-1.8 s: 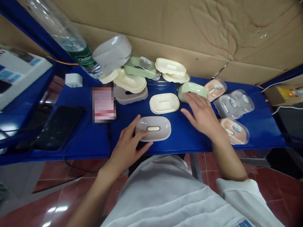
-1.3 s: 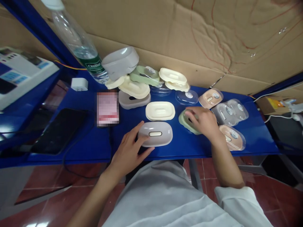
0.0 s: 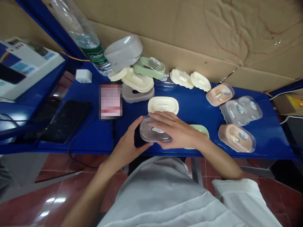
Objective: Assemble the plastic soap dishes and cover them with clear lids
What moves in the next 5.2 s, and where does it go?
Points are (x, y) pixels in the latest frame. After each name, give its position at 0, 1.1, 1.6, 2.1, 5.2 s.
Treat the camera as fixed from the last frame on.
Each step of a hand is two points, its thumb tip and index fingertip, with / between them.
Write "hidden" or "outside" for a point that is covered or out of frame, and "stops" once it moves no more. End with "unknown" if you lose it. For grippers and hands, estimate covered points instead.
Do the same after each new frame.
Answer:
gray soap dish with cream base: (155, 131) (155, 126) (155, 124) (211, 92) (243, 92)
clear lid with sticker: (155, 128) (156, 125) (157, 123) (216, 88) (244, 91)
cream base tray: (163, 105) (163, 105) (163, 105) (163, 105) (170, 104)
smartphone with lit screen: (111, 101) (111, 101) (112, 103) (113, 101) (116, 115)
left hand: (151, 142)/(141, 118) (119, 115)/(110, 103) (117, 112)/(101, 99) (123, 110)/(103, 92) unknown
right hand: (159, 141)/(147, 126) (158, 138)/(145, 123) (159, 136)/(150, 116) (208, 108)/(227, 74) (180, 115)/(174, 110)

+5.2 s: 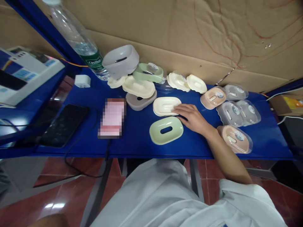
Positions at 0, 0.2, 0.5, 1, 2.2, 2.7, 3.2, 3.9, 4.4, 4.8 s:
green soap dish: (166, 131) (166, 131) (165, 132) (172, 117) (171, 124) hidden hidden (167, 128) (163, 130) (163, 130)
cream base tray: (167, 106) (169, 107) (169, 107) (167, 127) hidden hidden hidden hidden hidden hidden
gray soap dish: (141, 100) (141, 100) (141, 100) (141, 100) (162, 110) (170, 121) (168, 124) (182, 105) stops
right hand: (177, 116)/(171, 111) (175, 130)/(167, 115) (168, 144)/(160, 134) (175, 129)/(171, 121) (173, 134)/(171, 112) (177, 133)/(167, 122) (175, 135)/(166, 125) (184, 112)/(181, 104) (152, 85)/(156, 67) (155, 85)/(156, 60)

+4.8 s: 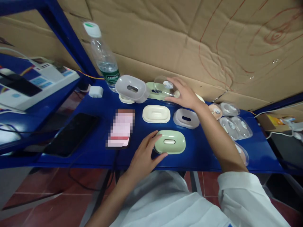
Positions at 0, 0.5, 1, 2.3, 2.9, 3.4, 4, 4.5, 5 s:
green soap dish: (170, 142) (168, 142) (167, 143) (169, 146) (188, 146) (257, 152) (255, 148) stops
clear lid with sticker: (166, 86) (169, 140) (168, 142) (169, 144) (190, 144) (258, 151) (257, 147) stops
gray soap dish: (186, 119) (186, 119) (186, 119) (186, 119) (186, 119) (186, 119) (186, 119) (183, 116) (169, 121)
cream base tray: (156, 114) (156, 114) (156, 114) (156, 114) (156, 114) (156, 114) (157, 114) (157, 111) (165, 128)
left hand: (163, 152)/(161, 136) (164, 154)/(156, 127) (164, 155)/(160, 129) (164, 156)/(165, 133) (164, 158)/(166, 135) (164, 155)/(167, 143) (157, 133)/(160, 121) (155, 121)/(155, 120) (158, 128)/(165, 125)
right hand: (164, 101)/(165, 81) (169, 157)/(166, 135) (168, 156)/(165, 136) (168, 160)/(165, 142) (189, 160)/(198, 140) (246, 147)/(263, 147) (270, 156)/(284, 148) (182, 125)/(180, 118) (170, 131)/(165, 125)

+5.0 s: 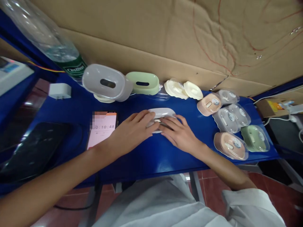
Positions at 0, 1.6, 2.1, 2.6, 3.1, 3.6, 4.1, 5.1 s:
gray soap dish: (161, 119) (157, 115) (155, 114) (155, 114) (155, 114) (158, 118) (163, 126) (154, 129)
clear lid with sticker: hidden (174, 89) (174, 89) (174, 89) (174, 93) (175, 98) (170, 99) (155, 128)
cream base tray: (176, 90) (176, 90) (176, 90) (176, 90) (170, 94) (170, 97) (165, 100) (167, 107)
cream base tray: (193, 91) (193, 91) (193, 91) (188, 94) (193, 100) stops
left hand: (148, 128)/(157, 124) (143, 126)/(150, 121) unknown
right hand: (162, 131)/(157, 124) (164, 126)/(157, 121) (179, 100)/(180, 84) (177, 102)/(180, 86) (174, 108)/(171, 92) (173, 108)/(173, 92) (169, 106)/(173, 91) (153, 142)/(150, 119)

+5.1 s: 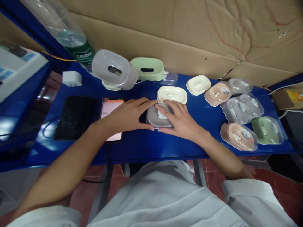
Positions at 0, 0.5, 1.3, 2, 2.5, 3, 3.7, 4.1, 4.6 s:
gray soap dish: (160, 117) (200, 112) (210, 111) stops
clear lid with sticker: (160, 114) (201, 110) (211, 109) stops
green soap dish: (147, 69) (147, 69) (147, 69) (162, 103) (160, 102) (160, 107) (162, 107) (162, 106) (167, 119)
cream base tray: (172, 95) (172, 95) (161, 111) (162, 114) (161, 113) hidden hidden hidden hidden
clear lid with sticker: (167, 78) (167, 78) (167, 78) (167, 78) (167, 78) (161, 80) (169, 86) (175, 77) (171, 91)
clear lid with sticker: hidden hidden hidden (163, 80) (163, 80) (161, 83) (169, 89) (175, 92) (175, 92)
left hand: (156, 128)/(156, 102) (154, 116)/(158, 99) (154, 122)/(154, 116) (153, 111)/(162, 103) (152, 111)/(154, 109) (155, 116)/(154, 114) (158, 117)/(163, 103) (157, 116)/(164, 103) (157, 127)/(155, 123)
right hand: (159, 129)/(155, 107) (197, 123)/(192, 100) (179, 93)/(170, 83) (168, 114)/(163, 107) (172, 109)/(164, 102) (162, 88)/(165, 77) (171, 91)/(171, 82) (179, 81)/(178, 76) (174, 91)/(172, 86)

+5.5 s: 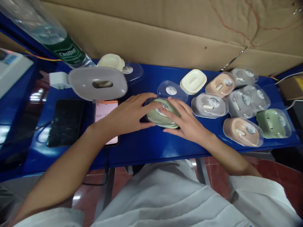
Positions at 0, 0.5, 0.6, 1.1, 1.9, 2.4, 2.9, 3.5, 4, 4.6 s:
green soap dish: (162, 114) (164, 111) (165, 111) (162, 107) (261, 90) (259, 94) stops
cream base tray: (193, 81) (193, 81) (193, 81) (193, 81) (193, 81) (193, 81) (193, 81) (181, 78) (161, 111) (162, 117)
clear lid with sticker: (163, 111) (165, 110) (166, 109) (163, 106) (265, 87) (264, 91) stops
clear lid with sticker: (172, 91) (172, 91) (172, 91) (172, 91) (172, 91) (172, 91) (157, 95) (149, 98) stops
gray soap dish: (98, 83) (98, 83) (98, 83) (98, 83) (98, 83) (98, 83) (95, 83) (128, 84) (115, 74) (152, 105)
left hand: (154, 121)/(161, 107) (156, 120)/(162, 102) (156, 121)/(163, 102) (153, 117)/(161, 101) (154, 117)/(156, 109) (152, 116)/(155, 108) (131, 101)/(137, 77) (140, 98)/(137, 66) (104, 65)/(103, 34) (159, 120)/(163, 101)
right hand: (164, 129)/(158, 110) (165, 126)/(166, 103) (167, 126)/(166, 102) (165, 123)/(165, 101) (244, 103)/(276, 84) (189, 101)/(195, 83) (172, 96)/(170, 87) (179, 87)/(175, 80) (149, 125)/(147, 118) (169, 112)/(169, 94)

